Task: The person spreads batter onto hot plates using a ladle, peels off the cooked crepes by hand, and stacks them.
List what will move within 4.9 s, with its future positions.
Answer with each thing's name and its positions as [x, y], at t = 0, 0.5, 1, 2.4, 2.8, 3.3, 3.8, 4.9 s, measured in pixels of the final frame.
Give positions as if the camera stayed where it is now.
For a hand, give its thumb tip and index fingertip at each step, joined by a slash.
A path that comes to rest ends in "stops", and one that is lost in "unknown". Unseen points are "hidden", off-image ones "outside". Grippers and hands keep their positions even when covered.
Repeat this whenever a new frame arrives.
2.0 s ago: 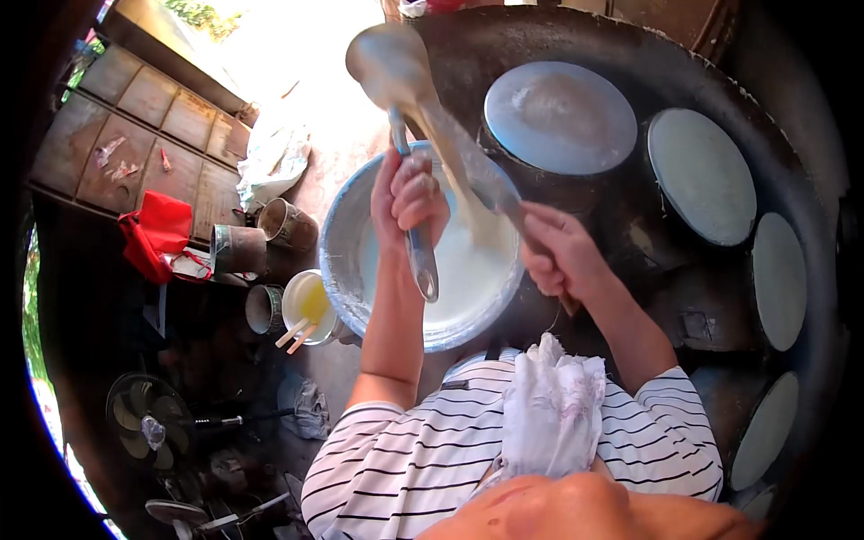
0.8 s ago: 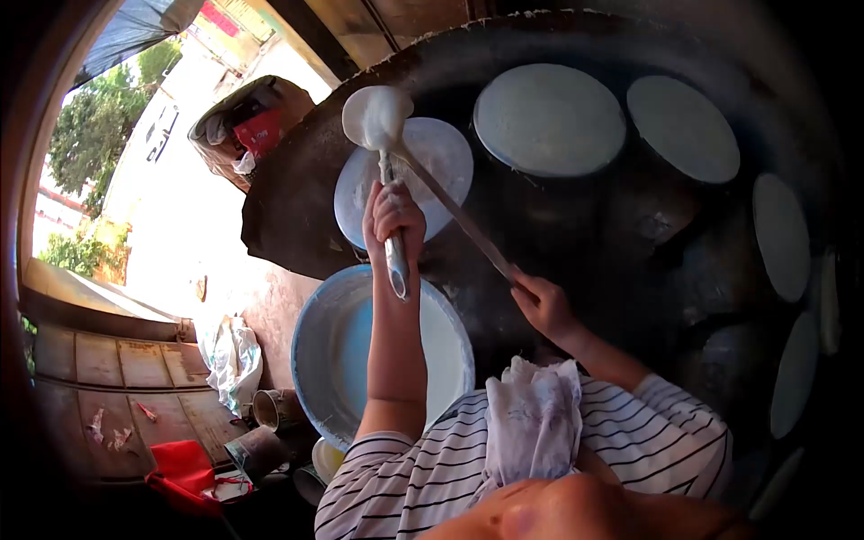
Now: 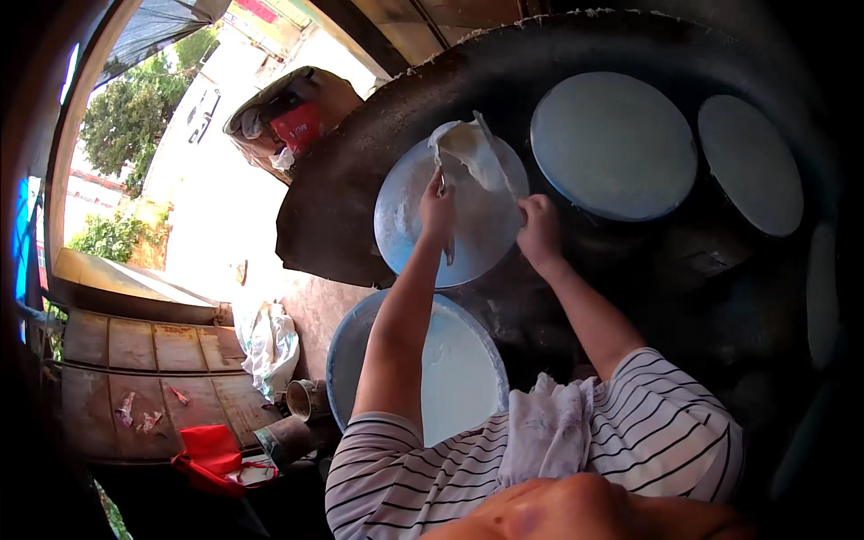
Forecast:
metal ladle: [441, 182] [408, 203] [395, 237] [376, 257] [376, 286] [448, 295] [317, 376] [414, 268]
long wooden spreader stick: [502, 173] [480, 186] [486, 166] [442, 200] [459, 202] [479, 219] [421, 304] [526, 235]
left hand: [448, 182]/[435, 163] [418, 211]/[409, 193] [398, 241]/[401, 232] [387, 274]/[385, 260] [397, 290]/[371, 286] [478, 304]/[446, 298] [340, 400]/[317, 371] [436, 296]/[412, 267]
right hand: [527, 218]/[520, 204] [504, 227]/[497, 217] [517, 205]/[508, 194] [494, 182]/[476, 184] [516, 168]/[498, 175] [538, 216]/[523, 218] [427, 322]/[430, 316] [571, 269]/[561, 258]

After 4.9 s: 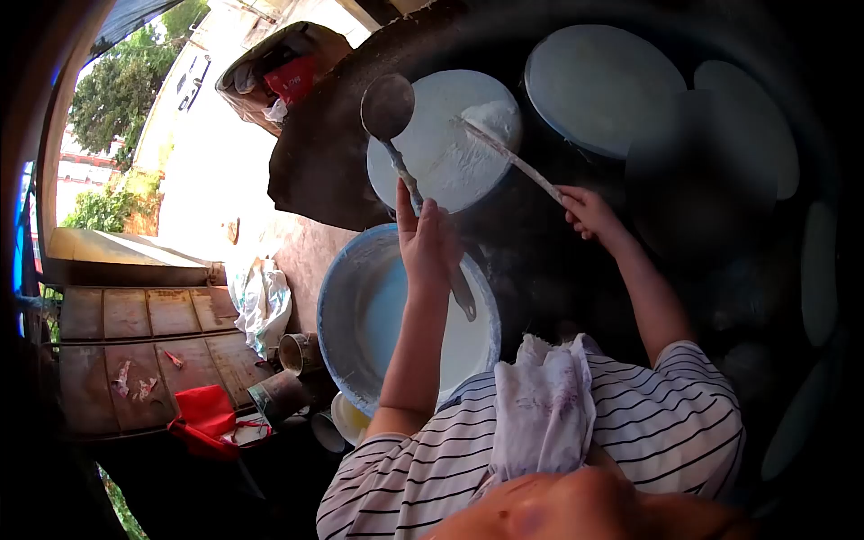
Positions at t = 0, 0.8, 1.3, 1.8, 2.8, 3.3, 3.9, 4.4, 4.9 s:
metal ladle: [406, 180] [434, 134] [460, 180] [425, 223] outside outside [725, 524] [720, 523] [684, 536]
long wooden spreader stick: [520, 163] [509, 151] [441, 144] [510, 238] outside outside outside outside outside
left hand: [428, 206]/[404, 181] [433, 132]/[429, 151] [451, 174]/[450, 196] [421, 226]/[429, 263] outside outside [720, 523]/[726, 525] [707, 528]/[722, 522] [671, 536]/[686, 534]
right hand: [564, 198]/[554, 189] [542, 165]/[535, 158] [510, 193]/[509, 176] [553, 282]/[550, 266] outside outside outside stops

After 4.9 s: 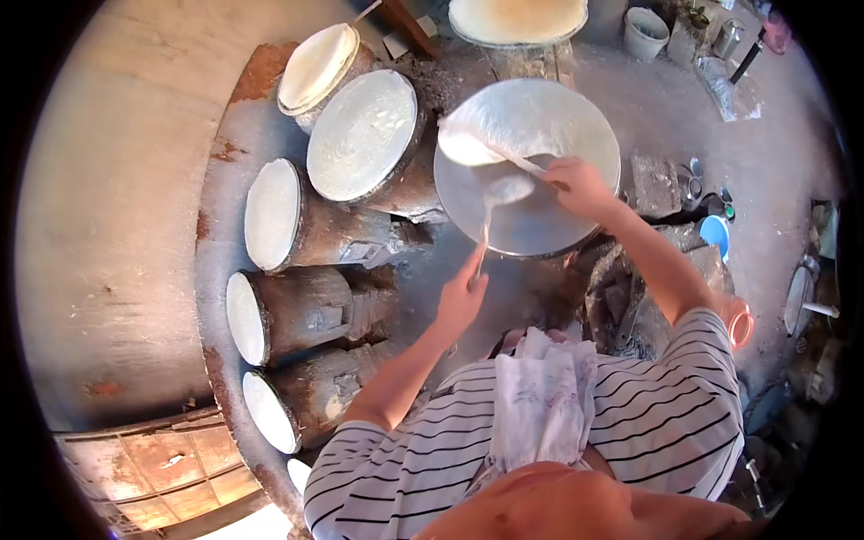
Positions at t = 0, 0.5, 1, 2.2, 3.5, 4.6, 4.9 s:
metal ladle: [485, 240] [490, 231] [472, 265] [270, 318] [461, 274] [464, 221] [471, 257]
long wooden spreader stick: [510, 157] [532, 135] [555, 195] [473, 244] [579, 254] [563, 210] [539, 246]
left hand: [485, 277]/[476, 245] [482, 282]/[479, 248] [469, 288]/[459, 255] [307, 301]/[310, 271] [460, 263]/[462, 224] [478, 189]/[463, 206] [502, 221]/[491, 236]
right hand: [566, 187]/[549, 175] [582, 164]/[568, 153] [616, 211]/[601, 196] [456, 267]/[466, 258] [595, 310]/[592, 294] [595, 264]/[596, 242] [535, 303]/[543, 281]

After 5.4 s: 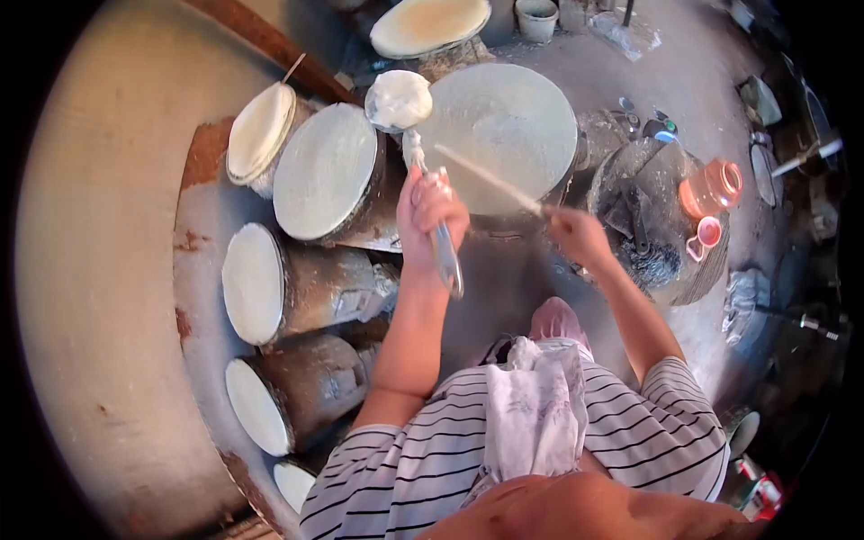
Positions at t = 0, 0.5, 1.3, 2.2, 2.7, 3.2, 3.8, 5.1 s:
metal ladle: [419, 165] [412, 104] outside outside hidden hidden hidden hidden
long wooden spreader stick: [497, 184] [504, 82] [357, 468] [284, 428] [274, 345] [254, 208] [280, 194] [232, 192]
left hand: [419, 171]/[412, 201] [390, 145]/[395, 168] outside [360, 448]/[362, 444] [335, 414]/[336, 408] [242, 331]/[242, 340] [230, 322]/[237, 326] [229, 342]/[244, 321]
right hand: [558, 224]/[553, 212] [556, 98]/[543, 89] [383, 435]/[373, 435] [310, 429]/[301, 423] [312, 363]/[303, 349] [261, 222]/[271, 225] [273, 234]/[280, 245] [258, 215]/[262, 211]

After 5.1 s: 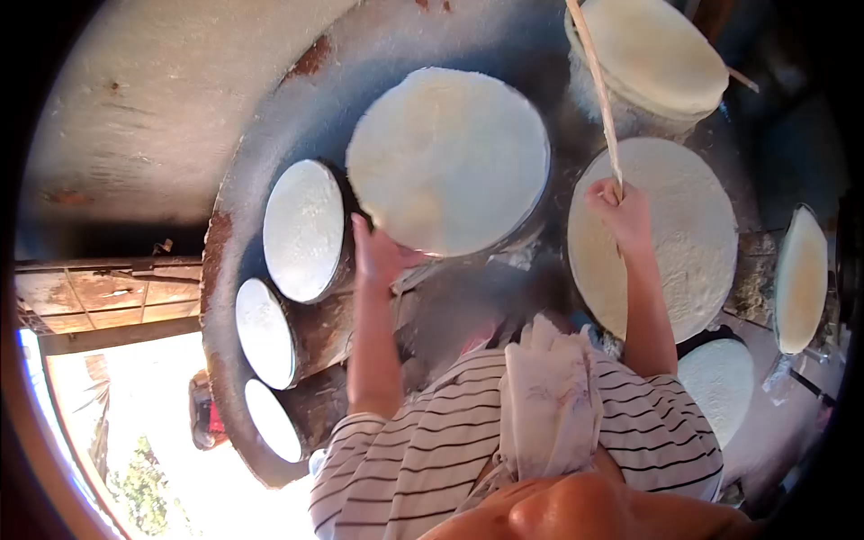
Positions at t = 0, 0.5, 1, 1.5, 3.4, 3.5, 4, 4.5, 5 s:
long wooden spreader stick: [602, 108] [582, 131] [563, 49] [454, 54] hidden [791, 76] [730, 52] [423, 132] [322, 413]
thin round crepe: [448, 162] [447, 152] [460, 134] [458, 165] outside outside [655, 50] [645, 44] [645, 44]
left hand: [358, 216]/[402, 205] [435, 202]/[427, 198] [415, 188]/[410, 177] [425, 179]/[427, 172] outside outside [566, 62]/[579, 52] [391, 351]/[383, 338] [339, 448]/[348, 449]
right hand: [589, 196]/[597, 196] [565, 206]/[571, 205] [573, 115]/[583, 115] [508, 100]/[512, 94] unknown

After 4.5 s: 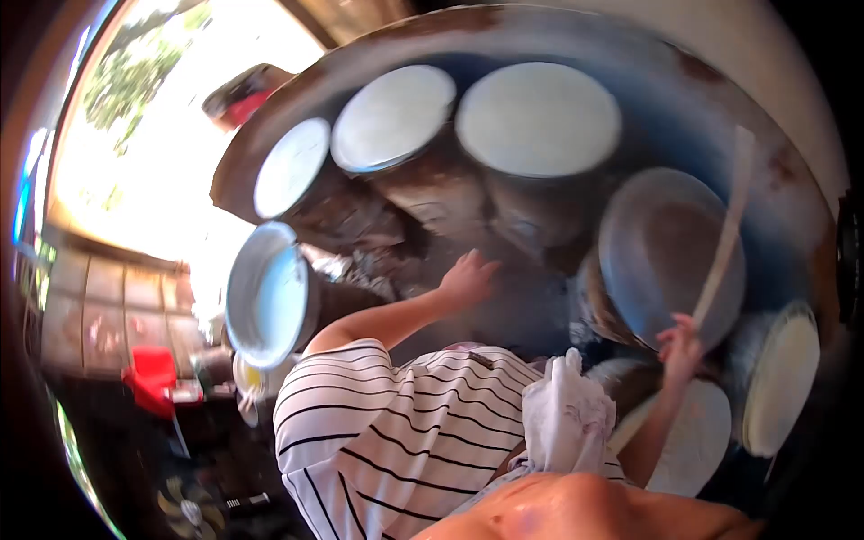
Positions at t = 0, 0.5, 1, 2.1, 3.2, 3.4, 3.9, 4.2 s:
metal ladle: hidden [295, 271] [277, 304] [150, 263] [322, 247] [600, 291] [703, 302] [716, 258]
long wooden spreader stick: [722, 250] [354, 229] [280, 271] [175, 248] [466, 261] [598, 387] [668, 366] [702, 353]
left hand: [487, 283]/[495, 266] [306, 251]/[309, 259] [279, 307]/[281, 301] [147, 265]/[153, 273] [317, 225]/[305, 243] [576, 284]/[534, 293] [670, 301]/[700, 297] [688, 260]/[711, 256]
right hand: [681, 326]/[676, 317] [390, 257]/[390, 245] [293, 271]/[297, 272] [185, 255]/[185, 254] [431, 309]/[451, 306] [531, 412]/[553, 409] [620, 365]/[638, 370] [644, 369]/[663, 370]

